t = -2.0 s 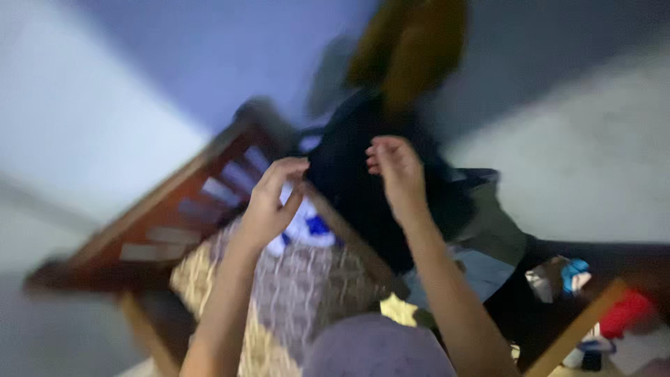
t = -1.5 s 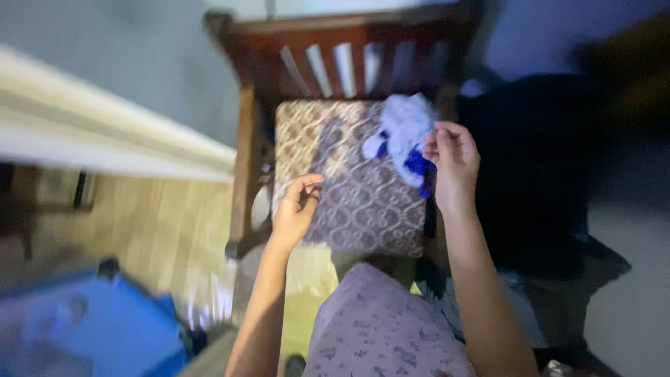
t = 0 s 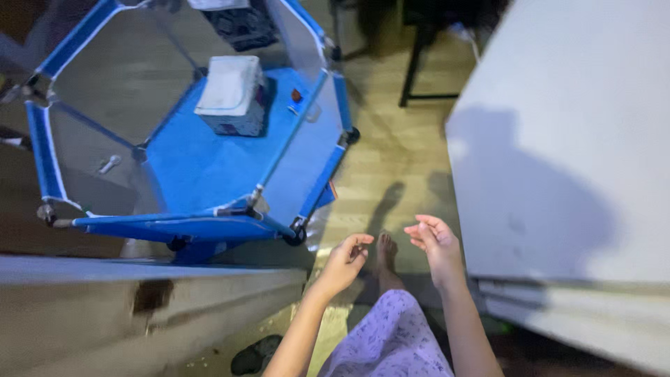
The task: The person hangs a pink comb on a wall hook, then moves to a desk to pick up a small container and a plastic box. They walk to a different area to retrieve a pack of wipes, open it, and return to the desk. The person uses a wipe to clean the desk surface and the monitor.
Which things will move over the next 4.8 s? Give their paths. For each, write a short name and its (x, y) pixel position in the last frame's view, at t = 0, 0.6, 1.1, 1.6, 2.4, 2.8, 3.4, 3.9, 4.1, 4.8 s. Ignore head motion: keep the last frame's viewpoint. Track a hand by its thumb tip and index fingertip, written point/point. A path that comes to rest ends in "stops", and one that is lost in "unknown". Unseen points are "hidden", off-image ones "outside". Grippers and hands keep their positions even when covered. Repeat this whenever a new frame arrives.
white door with brass knob: (576, 157) (576, 157) (576, 157) (576, 157) (576, 157) (576, 157) (576, 157) (576, 157) (576, 157) outside
left hand: (365, 254)/(370, 241) (364, 115)/(356, 94) (371, 21)/(362, 7) outside outside outside outside outside outside outside
right hand: (423, 226)/(417, 219) (399, 76)/(397, 65) outside outside outside outside outside outside outside outside

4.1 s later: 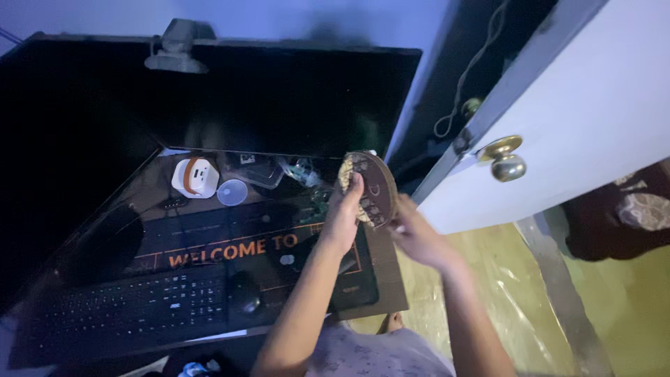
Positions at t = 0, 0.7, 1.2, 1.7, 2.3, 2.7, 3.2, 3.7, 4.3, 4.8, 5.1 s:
brown patterned coin purse: (370, 188) (427, 187) (435, 193) (461, 202) (491, 201) (543, 194) (653, 151) hidden hidden hidden hidden
white door with brass knob: (565, 131) (600, 115) (623, 181) outside outside outside outside stops
left hand: (356, 176)/(365, 162) (413, 175)/(408, 170) (421, 185)/(435, 182) (456, 196)/(463, 185) (491, 200)/(483, 178) (537, 204)/(540, 190) (634, 163)/(637, 142) (621, 203)/(635, 195) (636, 204)/(668, 198) (638, 193)/(663, 176) (628, 190)/(645, 188)
right hand: (386, 223)/(376, 201) (487, 170)/(490, 167) (545, 240)/(549, 234) (607, 338)/outside outside outside (624, 300)/(663, 283) (566, 253)/(580, 217) (604, 280)/(626, 256) (651, 303)/outside (653, 295)/outside

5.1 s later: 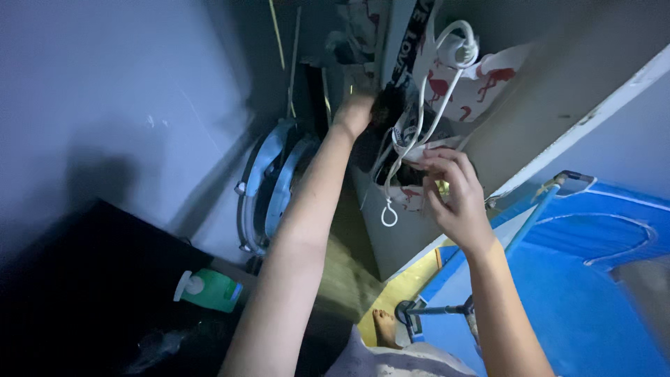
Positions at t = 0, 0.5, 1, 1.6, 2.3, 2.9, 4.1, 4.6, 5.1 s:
white door with brass knob: (523, 136) (523, 136) (468, 175) (414, 180) (341, 172) (308, 178) (298, 199) stops
left hand: (369, 110)/(373, 101) (375, 116)/(376, 116) (361, 183)/(355, 167) (375, 245)/(369, 222) (354, 245)/(333, 219) (326, 250)/(284, 241) outside outside outside
right hand: (427, 182)/(424, 165) (457, 175)/(456, 156) (507, 164)/(528, 143) (445, 180)/(452, 161) (354, 188)/(371, 154) (292, 197)/(286, 153) (209, 315)/(182, 314) outside/(145, 373) outside

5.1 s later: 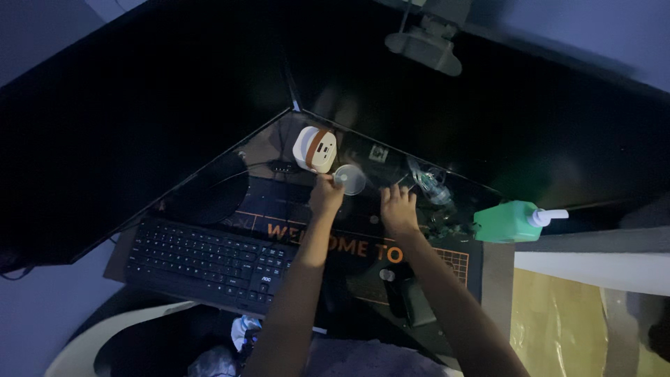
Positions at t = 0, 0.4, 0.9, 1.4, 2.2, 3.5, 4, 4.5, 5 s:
small round plastic lid: (350, 180) (335, 195) (332, 209) (364, 225) (369, 237) stops
clear rectangular plastic lid: (383, 174) (379, 191) (379, 207) (431, 212) (345, 221) (360, 245) (438, 265) (449, 271) (412, 290)
small black box with square label: (379, 155) (379, 155) (379, 155) (379, 155) (379, 155) (443, 249) (546, 272) (528, 198) (517, 196)
left hand: (342, 183)/(331, 180) (325, 188)/(322, 191) (322, 201)/(325, 203) (359, 222)/(356, 218) (330, 229)/(342, 222) (345, 247)/(342, 241) (419, 267)/(409, 259) (440, 284)/(425, 276) (405, 304)/(394, 299)
right hand: (388, 204)/(386, 186) (382, 237)/(386, 210) (406, 233)/(399, 212) (460, 238)/(449, 229) (368, 265)/(360, 252) (447, 246)/(453, 228) (569, 267)/(566, 243) (529, 220)/(541, 191) (497, 174)/(500, 164)

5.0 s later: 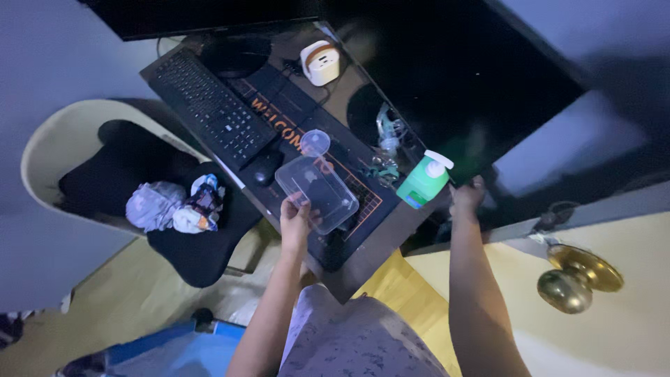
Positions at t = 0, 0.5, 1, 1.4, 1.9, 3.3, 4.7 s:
small round plastic lid: (315, 143) (315, 143) (315, 143) (315, 143) (315, 143) (312, 148) (24, 294)
clear rectangular plastic lid: (317, 194) (305, 196) (272, 180) (243, 176) (235, 177) (245, 238) (40, 313)
small black box with square label: (453, 182) (438, 168) (422, 153) (422, 153) (422, 153) (422, 153) hidden
black wallet with white logo: (343, 209) (343, 209) (343, 209) (330, 200) (343, 163) (328, 214) hidden
left hand: (306, 203)/(302, 196) (297, 207)/(287, 204) (266, 199)/(257, 195) (232, 192)/(227, 186) (226, 189)/(219, 186) (242, 257)/(235, 260) (32, 333)/(30, 329)
right hand: (459, 172)/(467, 165) (453, 191)/(463, 187) (375, 230)/(382, 212) (331, 233)/(336, 181) (325, 185)/(366, 152) (312, 148)/(320, 130) (21, 289)/(16, 284)

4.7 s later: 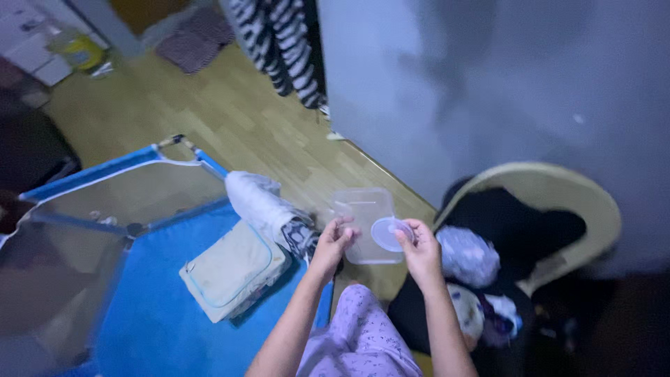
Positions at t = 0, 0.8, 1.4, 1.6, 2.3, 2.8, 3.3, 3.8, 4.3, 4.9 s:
small round plastic lid: (392, 234) (303, 72) (212, 20) (185, 1) outside outside outside outside hidden hidden
clear rectangular plastic lid: (365, 225) (270, 82) (193, 42) (164, 18) outside outside outside outside hidden hidden
left hand: (350, 229)/(350, 217) (248, 99)/(247, 88) (183, 57)/(185, 56) (150, 33)/(152, 33) outside outside outside outside outside outside
right hand: (397, 230)/(399, 222) (318, 70)/(309, 66) (220, 12)/(218, 10) outside outside outside outside outside outside outside

